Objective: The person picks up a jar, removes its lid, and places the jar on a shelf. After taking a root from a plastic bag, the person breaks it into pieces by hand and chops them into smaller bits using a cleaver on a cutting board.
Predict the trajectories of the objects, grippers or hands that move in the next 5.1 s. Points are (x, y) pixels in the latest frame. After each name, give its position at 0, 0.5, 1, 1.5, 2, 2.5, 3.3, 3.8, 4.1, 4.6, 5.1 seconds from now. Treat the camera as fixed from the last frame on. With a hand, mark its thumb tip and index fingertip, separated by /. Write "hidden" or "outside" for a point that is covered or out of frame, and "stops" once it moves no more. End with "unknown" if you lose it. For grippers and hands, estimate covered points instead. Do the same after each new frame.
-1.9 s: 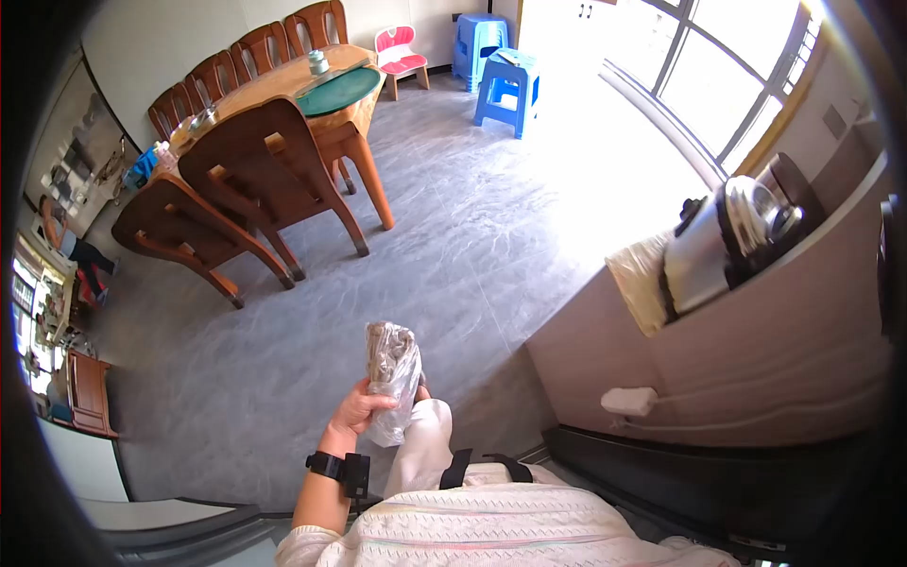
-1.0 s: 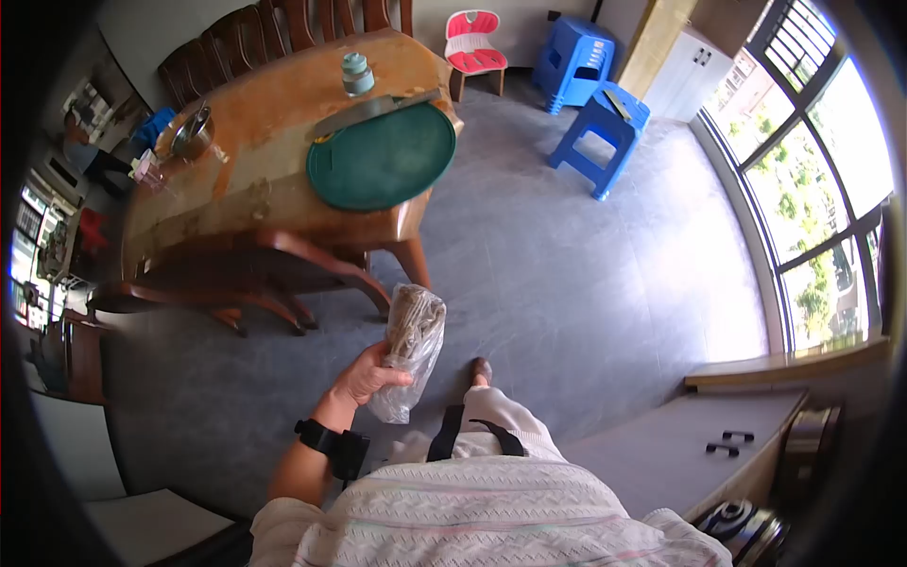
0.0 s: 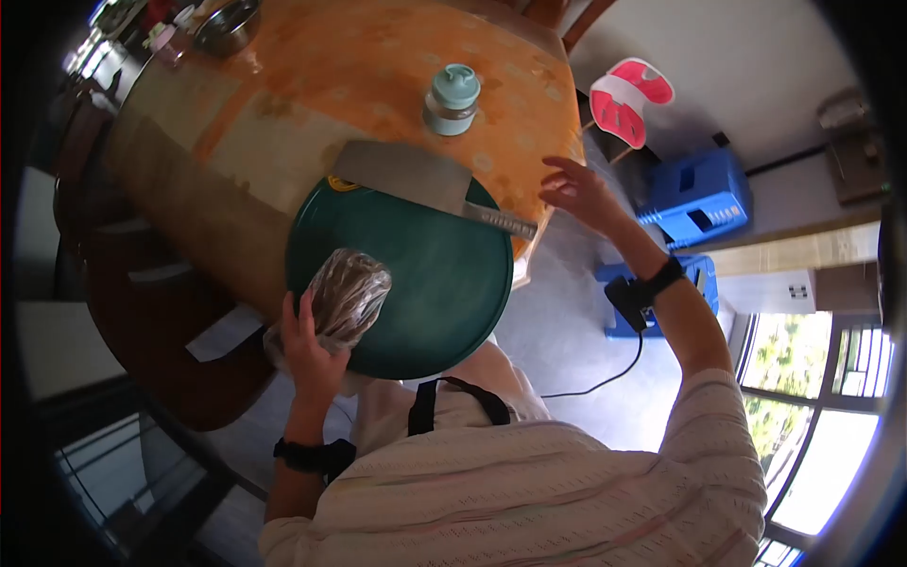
glass jar with pale green sleeve: (451, 111) (447, 109) (449, 109) (456, 106) (442, 107) (487, 86) (844, 247) (794, 237) (850, 241) hidden hidden
mint green jar lid: (456, 84) (451, 86) (455, 85) (464, 79) (486, 56) (486, 57) (480, 55) hidden hidden hidden hidden
left hand: (341, 336)/(307, 290) (352, 321)/(303, 285) (395, 273)/(345, 235) (479, 116)/(422, 97) (472, 107)/(418, 108) (515, 93)/(460, 70) (840, 242)/(882, 277) (853, 340)/(837, 361) (877, 282)/(876, 303) unknown
right hand: (541, 197)/(543, 162) (449, 114)/(439, 57) (463, 112)/(432, 67) (476, 98)/(434, 78) (488, 73)/(472, 44) (486, 73)/(473, 42) (484, 69)/(471, 41) (487, 67)/(474, 39) (486, 68)/(472, 39) (466, 88)/(447, 62) (468, 93)/(448, 67)

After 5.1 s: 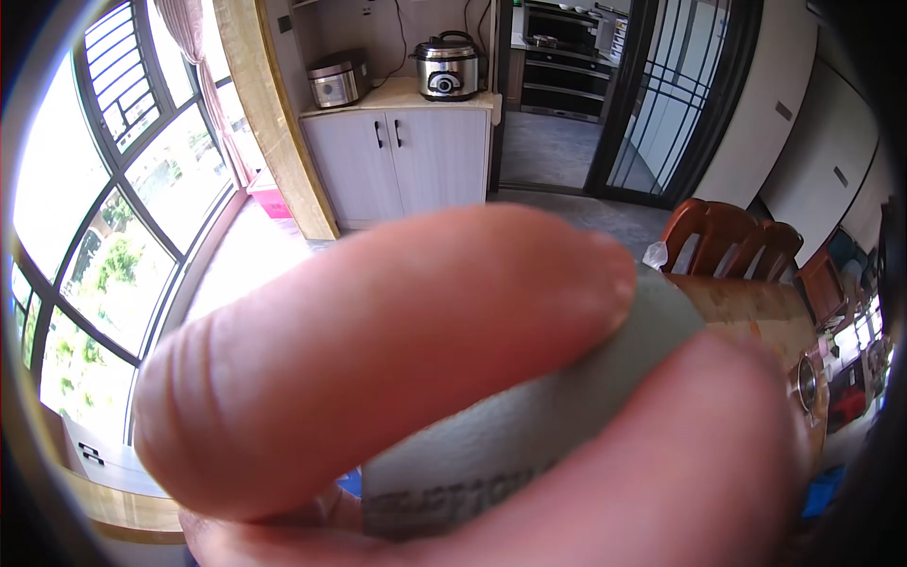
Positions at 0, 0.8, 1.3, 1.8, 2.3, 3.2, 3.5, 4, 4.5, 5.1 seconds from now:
right hand: (679, 473)/(704, 470) (674, 465)/(701, 460) (671, 457)/(700, 452) (666, 416)/(692, 399) (468, 355)/(468, 330) (436, 312)/(428, 296) (425, 309)/(413, 297) (431, 306)/(424, 292) (421, 309)/(410, 296) (380, 337)/(367, 327)

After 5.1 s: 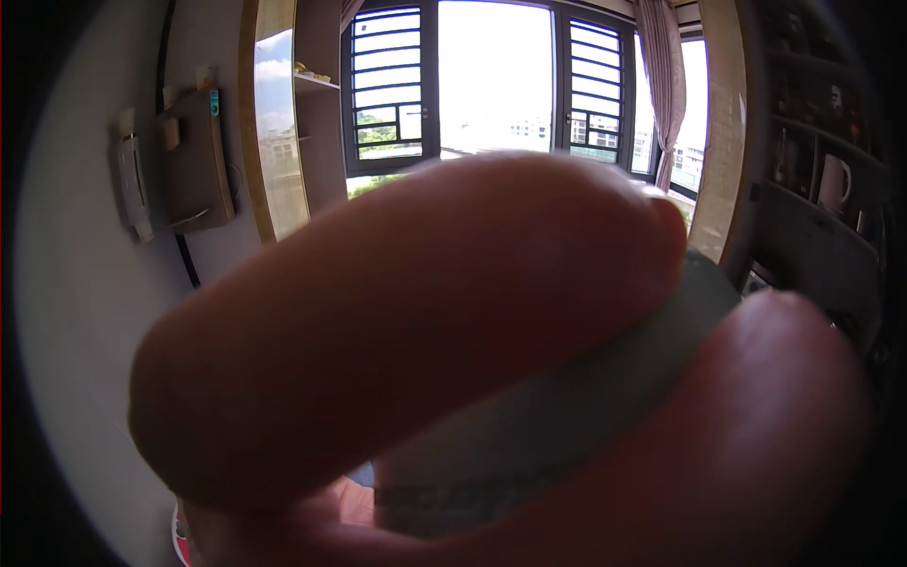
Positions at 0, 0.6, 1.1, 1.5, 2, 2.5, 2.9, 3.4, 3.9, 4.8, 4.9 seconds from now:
glass jar with pale green sleeve: hidden (153, 247) (200, 308) (215, 274) (198, 237) (187, 230) (156, 223) (173, 202) (183, 201) hidden hidden
right hand: (626, 523)/(633, 510) (510, 481)/(519, 466) (462, 468)/(467, 452) (463, 440)/(464, 424) (465, 426)/(467, 409) (456, 423)/(460, 407) (415, 411)/(417, 397) (386, 416)/(390, 403) (390, 413)/(395, 403) (379, 405)/(387, 397) (380, 406)/(387, 398)

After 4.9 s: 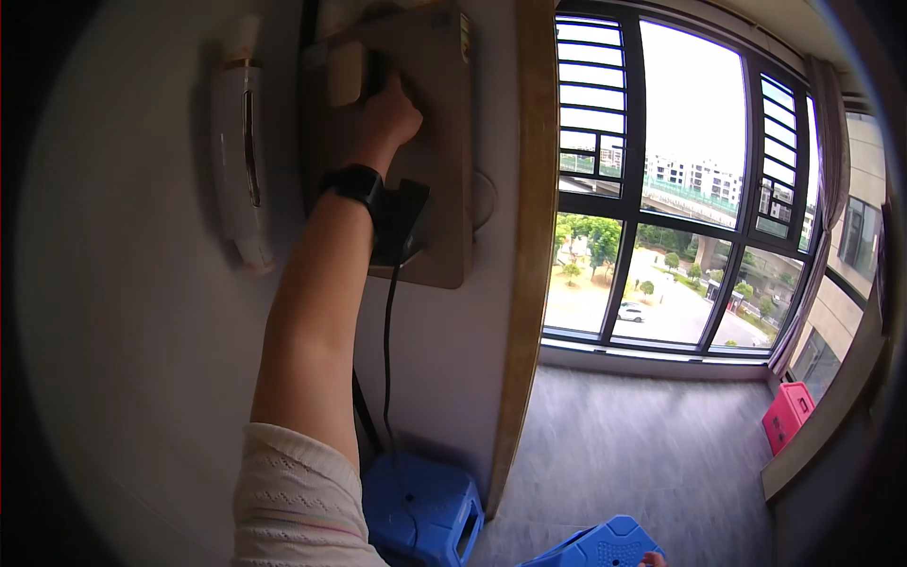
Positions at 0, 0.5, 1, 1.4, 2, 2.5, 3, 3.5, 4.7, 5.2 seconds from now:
left hand: (409, 109)/(390, 69) (434, 114)/(429, 65) (522, 355)/(547, 313) (522, 513)/(537, 494) outside outside unknown
right hand: outside/(647, 555) outside/(640, 566) outside outside unknown

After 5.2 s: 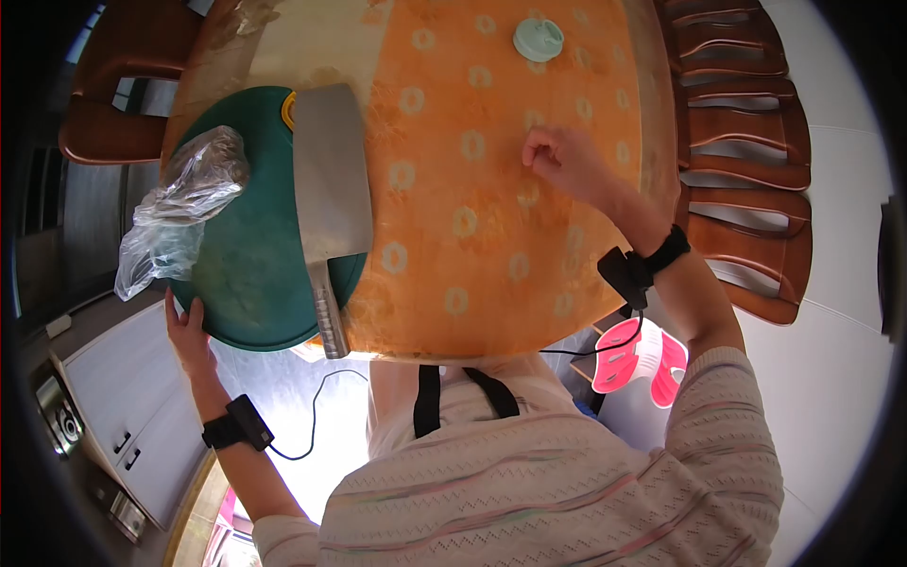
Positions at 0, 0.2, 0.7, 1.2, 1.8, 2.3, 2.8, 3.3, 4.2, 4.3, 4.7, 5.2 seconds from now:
clear plastic bag of dried roots: (187, 198) (187, 198) (187, 198) (187, 198) (253, 210) (243, 238) (190, 312) (222, 238) (231, 262) (231, 261) (224, 211) (207, 106)
round green cutting board: (265, 220) (267, 219) (300, 214) (332, 208) stops
steel cleaver: (330, 191) (330, 191) (381, 146) (423, 135) (412, 140) stops
thick dried root: hidden hidden hidden hidden hidden hidden hidden hidden hidden hidden (109, 286) (138, 298)
long thin dried root: hidden hidden hidden hidden hidden hidden hidden hidden hidden hidden (129, 268) (209, 250)
left hand: (194, 297)/(171, 286) (197, 299)/(172, 288) (270, 333)/(229, 310) (235, 332)/(230, 314) (214, 310)/(205, 304) (116, 330)/(105, 318) (89, 380)/(64, 372) (187, 286)/(190, 276) (212, 278)/(230, 216) (217, 261)/(208, 225) (131, 309)/(132, 258) (147, 303)/(158, 269)
right hand: (539, 161)/(532, 162) (530, 206)/(536, 205) (412, 279)/(418, 238) (457, 258)/(465, 212) (440, 259)/(447, 207) (294, 110)/(289, 119) (177, 245)/(165, 241) (195, 236)/(182, 214) (257, 277)/(240, 214) (274, 293)/(238, 210) (296, 185)/(251, 135) (275, 75)/(289, 11)

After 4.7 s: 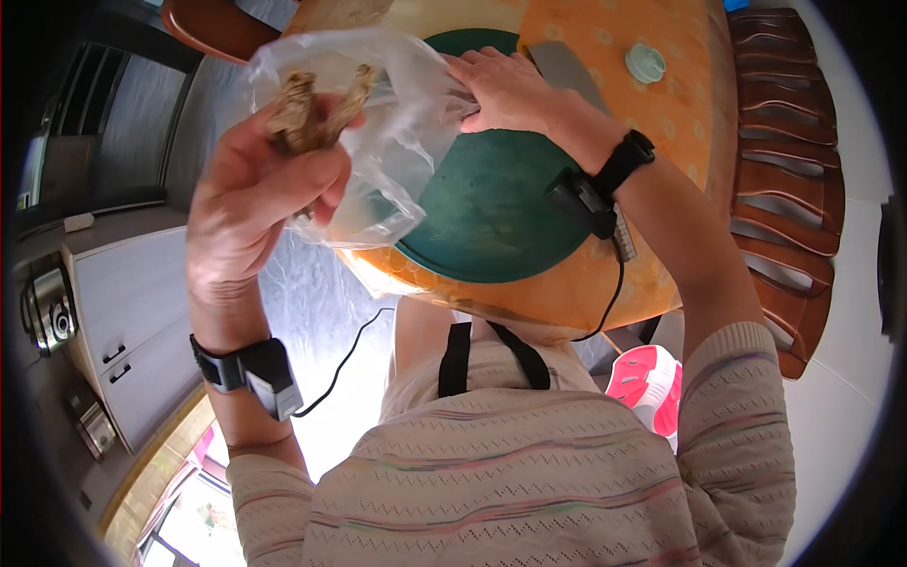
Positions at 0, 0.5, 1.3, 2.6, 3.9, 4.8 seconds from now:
clear plastic bag of dried roots: (376, 128) (370, 26) (501, 48) stops
thick dried root: (295, 120) (290, 164) (463, 186) (500, 181) (507, 165) (506, 185)
long thin dried root: (344, 111) (418, 142) (481, 174) (544, 182) hidden (519, 184)
left hand: (327, 156)/(345, 105) (317, 169)/(328, 144) (477, 204)/(481, 192) (486, 184)/(502, 161) (510, 196)/(500, 172) (494, 204)/(493, 182)
right hand: (467, 127)/(435, 66) (456, 24)/outside (538, 218)/(535, 207) (580, 147)/(567, 154) (501, 181)/(503, 179) (531, 192)/(518, 188)

